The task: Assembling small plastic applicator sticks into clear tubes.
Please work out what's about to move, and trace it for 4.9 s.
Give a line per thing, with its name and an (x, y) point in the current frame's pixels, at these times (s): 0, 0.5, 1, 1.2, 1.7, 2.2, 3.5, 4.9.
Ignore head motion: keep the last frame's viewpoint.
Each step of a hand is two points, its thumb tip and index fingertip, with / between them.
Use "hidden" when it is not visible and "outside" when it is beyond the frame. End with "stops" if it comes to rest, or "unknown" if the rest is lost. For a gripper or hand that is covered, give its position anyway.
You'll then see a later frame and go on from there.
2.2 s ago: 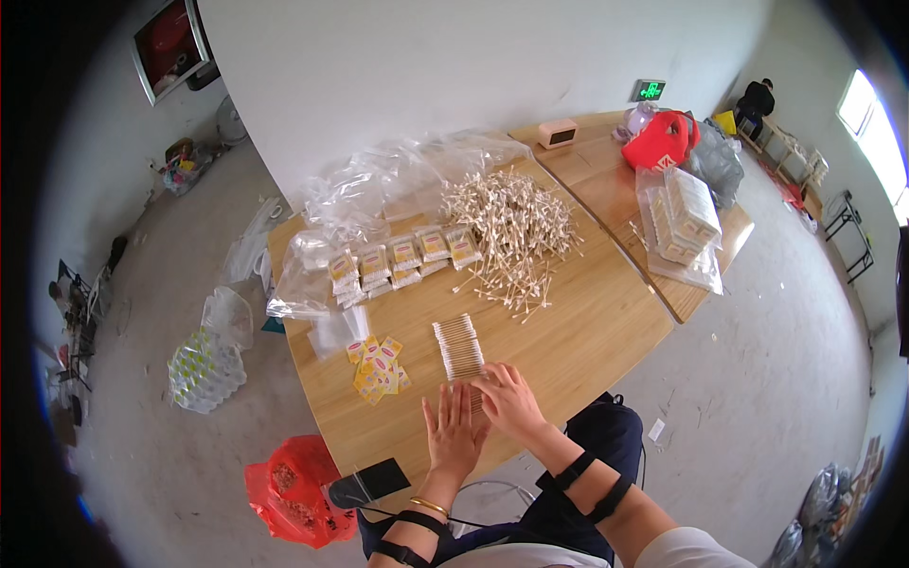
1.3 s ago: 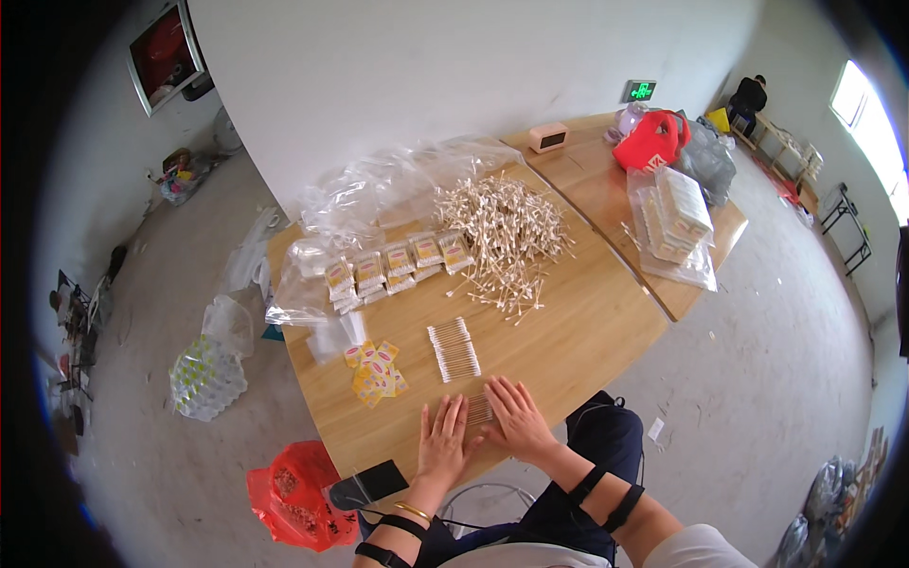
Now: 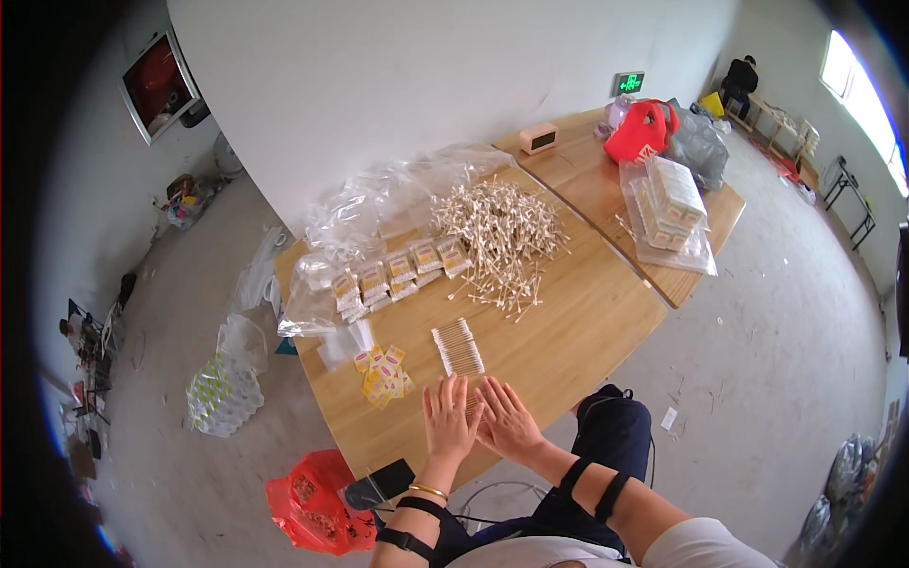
bunch of cotton swabs: (474, 406) (479, 407) (471, 414) (467, 415) (472, 415) hidden (425, 459) (380, 485)
yellow label card: hidden hidden hidden hidden hidden (383, 374) (419, 457) (373, 487)
small clear plastic bag: (361, 493) (361, 493) (361, 493) (361, 493) hidden hidden (378, 483) (373, 488)
left hand: (484, 405)/(460, 378) (477, 404)/(464, 391) (471, 427)/(443, 397) (480, 431)/(443, 399) (399, 391)/(377, 373) (392, 379)/(387, 377) (388, 485)/(376, 488) (359, 473)/(369, 490)

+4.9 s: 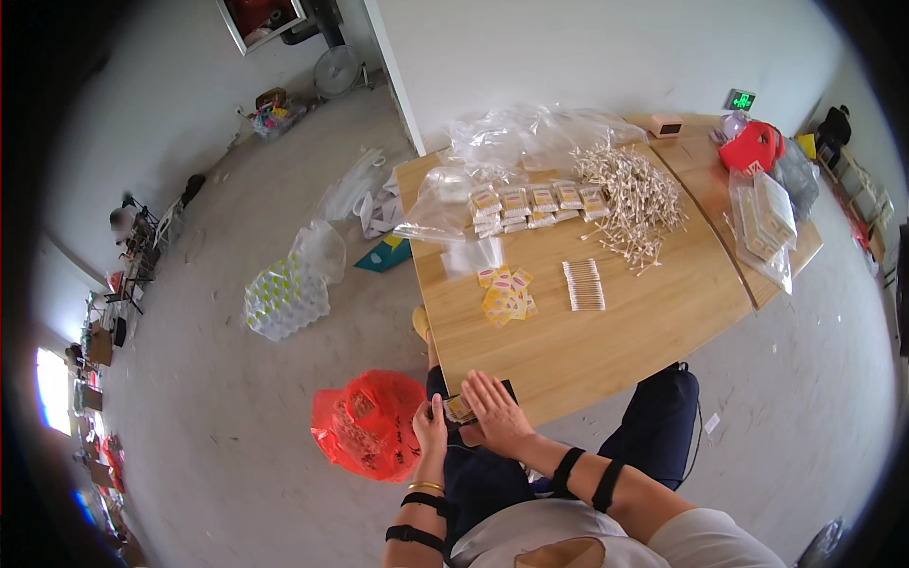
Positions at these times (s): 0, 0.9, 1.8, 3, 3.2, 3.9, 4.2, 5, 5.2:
bunch of cotton swabs: (585, 294) (585, 294) (585, 294) (575, 309) (577, 322) (575, 334) (581, 340) (562, 346) (559, 348)
left hand: (435, 395)/(437, 415) (434, 393)/(446, 410) (449, 400)/(451, 403) (583, 341)/(570, 304) (581, 348)/(567, 310) (582, 355)/(565, 317) (583, 367)/(566, 329) (570, 361)/(543, 323) (576, 361)/(545, 325)
right hand: (461, 430)/(466, 383) (469, 427)/(476, 379) (482, 404)/(475, 403) (584, 320)/(578, 301) (585, 324)/(579, 302) (585, 327)/(575, 313) (597, 343)/(600, 312) (564, 366)/(580, 325) (563, 366)/(576, 326)

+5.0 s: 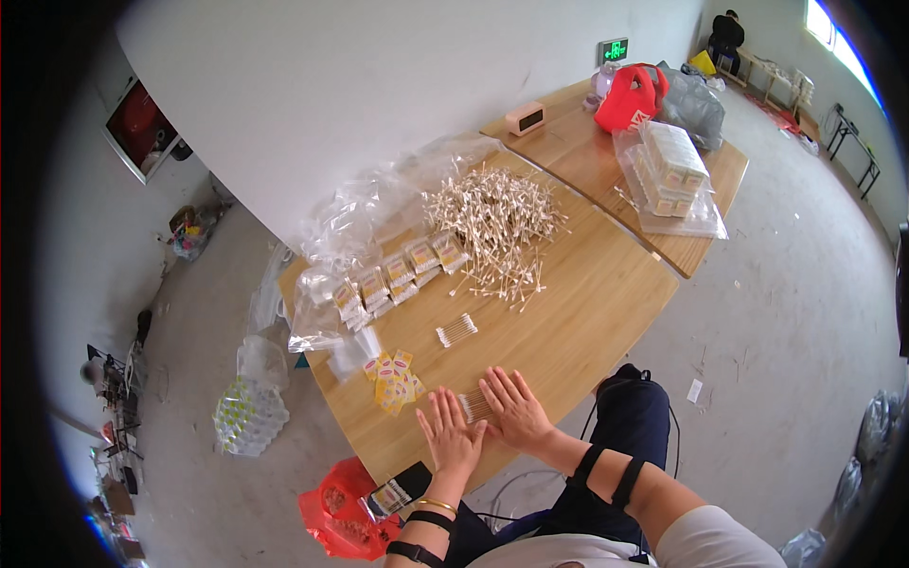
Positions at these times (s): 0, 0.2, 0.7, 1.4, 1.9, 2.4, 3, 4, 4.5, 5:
bunch of cotton swabs: (474, 406) (473, 408) (447, 453) (415, 482) (407, 487) (399, 492) hidden hidden hidden hidden
bunch of cotton swabs: (456, 331) (456, 331) (456, 331) (456, 331) (456, 331) (456, 331) (456, 331) (486, 384) (486, 397) (487, 396)
left hand: (486, 419)/(448, 390) (492, 417)/(451, 391) (369, 480)/(349, 476) (371, 471)/(391, 480) (373, 483)/(387, 492) (349, 494)/(355, 490) (479, 371)/(452, 343) (507, 406)/(473, 373) (510, 422)/(479, 389) (508, 419)/(471, 387)
right hand: (483, 424)/(484, 380) (482, 424)/(482, 382) (450, 471)/(442, 430) (415, 505)/(400, 468) unknown

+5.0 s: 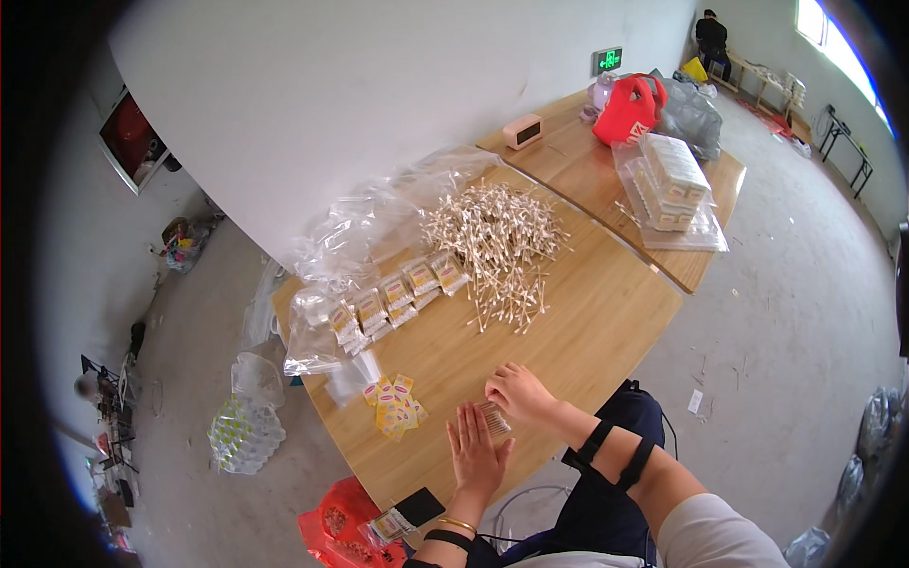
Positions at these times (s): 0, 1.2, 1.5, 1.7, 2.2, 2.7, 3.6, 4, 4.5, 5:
bunch of cotton swabs: (491, 419) (492, 422) (492, 423) (478, 425) (475, 427) (482, 425) (437, 488) (426, 496) (420, 502) (405, 511)
small clear plastic bag: (384, 528) (384, 528) (384, 528) (384, 528) (384, 528) (384, 528) (396, 521) (399, 517) (389, 526) (387, 527)
left hand: (513, 440)/(474, 408) (510, 438)/(479, 404) (505, 439)/(469, 408) (486, 442)/(445, 413) (493, 441)/(449, 414) (498, 438)/(466, 408) (371, 504)/(388, 513) (371, 500)/(396, 508) (365, 510)/(389, 520) (354, 513)/(383, 516)
right hand: (491, 397)/(492, 394) (495, 402)/(483, 390) (509, 437)/(503, 404) (497, 458)/(499, 409) (483, 448)/(483, 401) (481, 444)/(481, 400) (440, 509)/(424, 475) (429, 518)/(410, 485) (427, 530)/(411, 487) (437, 487)/(427, 453)

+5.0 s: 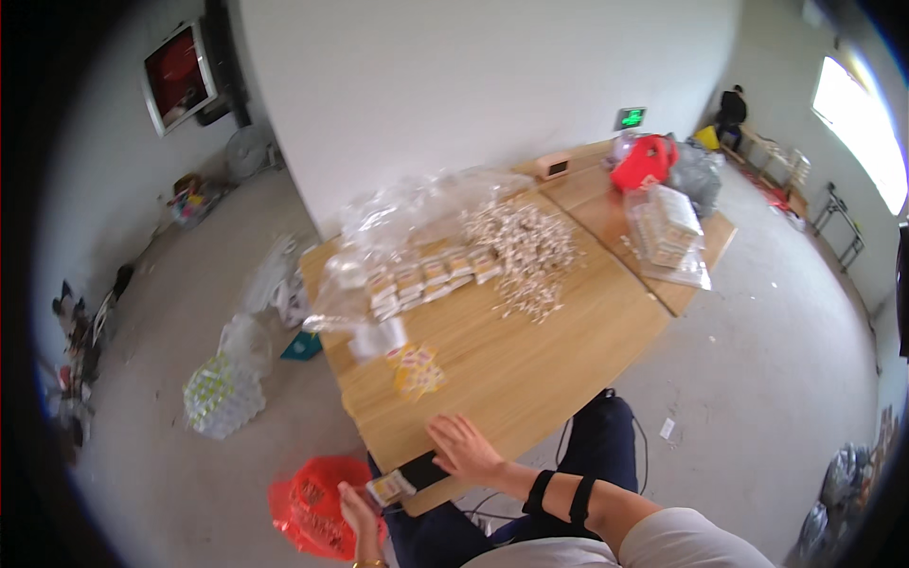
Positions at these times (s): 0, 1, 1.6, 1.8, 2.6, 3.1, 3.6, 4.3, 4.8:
bunch of cotton swabs: hidden (508, 348) (504, 363) (500, 370) (473, 403) (489, 395) (473, 408) stops
left hand: (339, 483)/(366, 491) (468, 431)/(462, 423) (498, 389)/(491, 373) (490, 386)/(483, 382) (476, 423)/(463, 392) (481, 421)/(478, 389) (476, 424)/(452, 392) (481, 426)/(463, 394) (489, 430)/(464, 399)
right hand: (436, 459)/(432, 424) (503, 368)/(501, 361) (521, 371)/(511, 346) (517, 371)/(511, 353) (482, 399)/(479, 389) (517, 381)/(511, 376) (483, 386)/(481, 385) (480, 383)/(473, 380) (505, 386)/(495, 379)

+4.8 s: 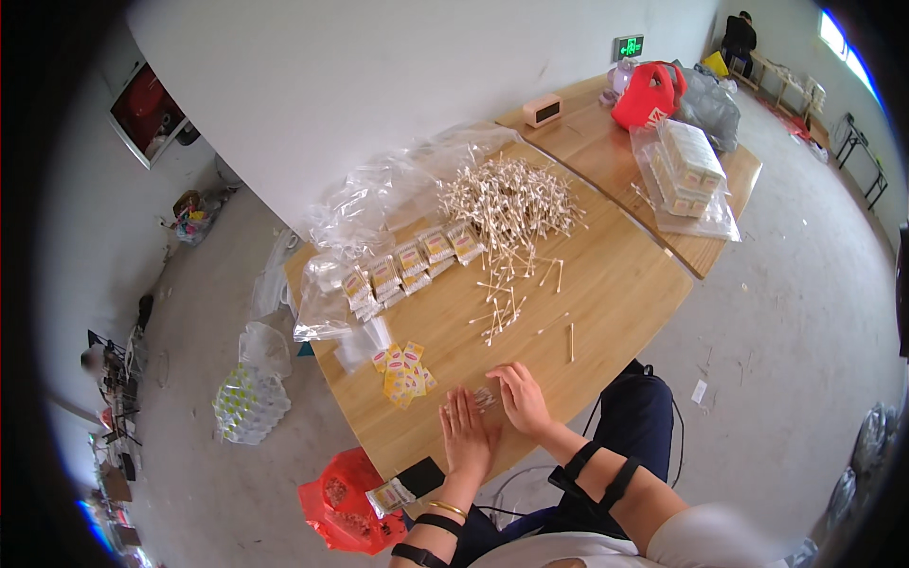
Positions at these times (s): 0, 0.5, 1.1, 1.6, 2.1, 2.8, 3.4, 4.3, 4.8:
left hand: (496, 424)/(465, 394) (499, 418)/(469, 384) (502, 434)/(468, 403) (503, 426)/(466, 388) (510, 445)/(478, 406) (507, 447)/(476, 407) (491, 411)/(461, 371) (502, 437)/(472, 399) (497, 437)/(469, 400)
right hand: (505, 381)/(492, 374) (502, 378)/(493, 371) (484, 387)/(475, 379) (513, 373)/(508, 361) (510, 372)/(506, 361) (506, 374)/(504, 363) stops

